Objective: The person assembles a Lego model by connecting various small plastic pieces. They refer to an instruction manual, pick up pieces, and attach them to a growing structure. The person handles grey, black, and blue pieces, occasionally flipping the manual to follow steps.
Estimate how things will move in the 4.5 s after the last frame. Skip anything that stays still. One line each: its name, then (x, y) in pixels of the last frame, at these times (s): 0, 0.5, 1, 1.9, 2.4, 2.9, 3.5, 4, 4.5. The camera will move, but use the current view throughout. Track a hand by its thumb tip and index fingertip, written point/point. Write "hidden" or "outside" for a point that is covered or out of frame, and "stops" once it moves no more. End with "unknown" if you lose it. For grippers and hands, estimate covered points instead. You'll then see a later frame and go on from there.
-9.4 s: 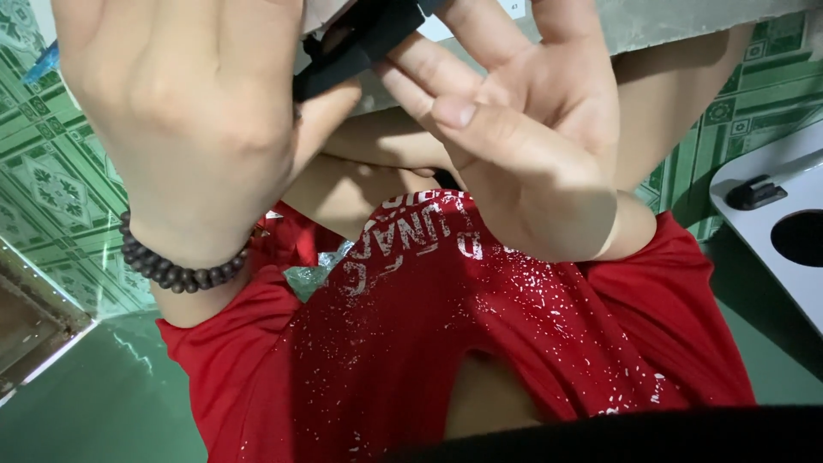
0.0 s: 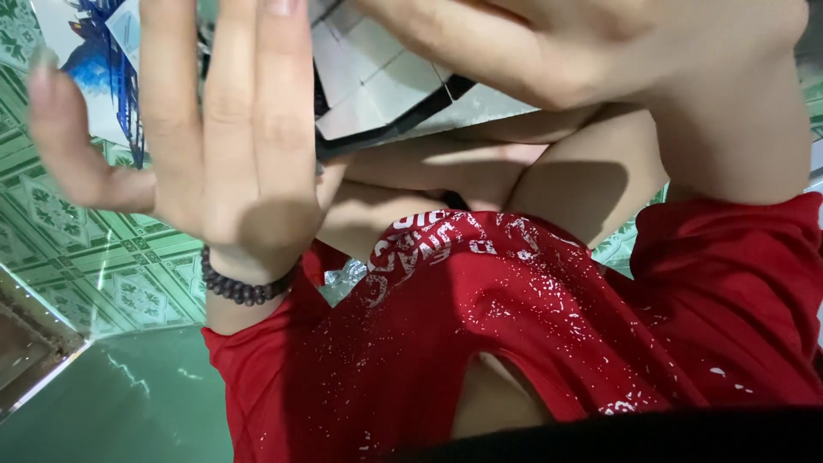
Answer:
grey and black Lego model: (379, 71) (409, 63) (418, 59) (428, 74) (437, 69) (442, 68) (466, 52) (456, 45) (466, 51)
left hand: (282, 35)/(161, 62) (423, 115)/(414, 69) (436, 101)/(437, 66) (471, 139)/(436, 84) (410, 126)/(359, 65) (428, 126)/(410, 83) (472, 52)/outside (471, 53)/outside (458, 11)/outside

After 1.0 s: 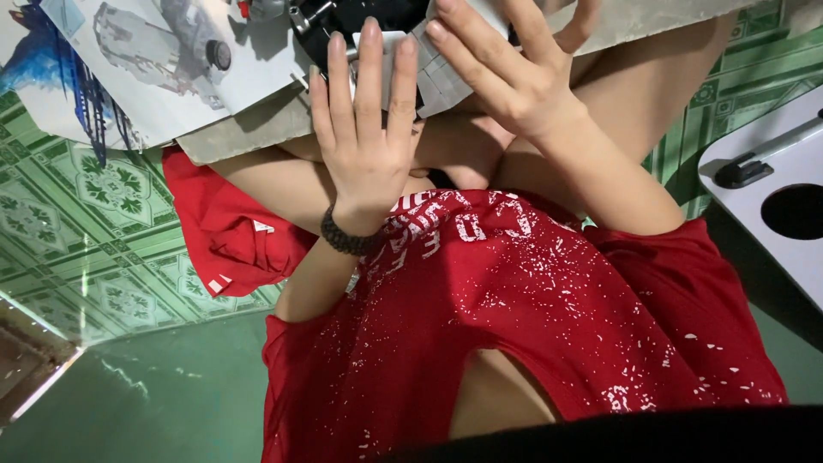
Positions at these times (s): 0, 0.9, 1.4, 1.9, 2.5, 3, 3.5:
grey and black Lego model: (386, 32) (398, 49) (407, 44) (413, 43) (437, 24) (426, 17) (437, 22)
left hand: (409, 79)/(407, 40) (448, 118)/(408, 60) (382, 107)/(322, 41) (401, 106)/(378, 60) (444, 24)/outside (442, 24)/outside outside
right hand: (441, 95)/(428, 19) (450, 55)/(458, 34) (468, 79)/(472, 21) (456, 75)/(461, 46) (489, 102)/(481, 84) (479, 107)/(452, 73) (487, 74)/(468, 65)

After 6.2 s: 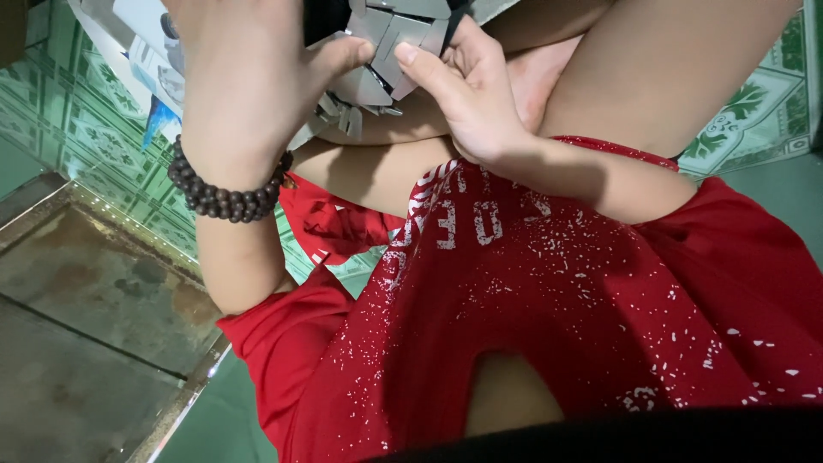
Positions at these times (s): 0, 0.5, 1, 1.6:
grey and black Lego model: (366, 32) (369, 36) (382, 40) (386, 49)

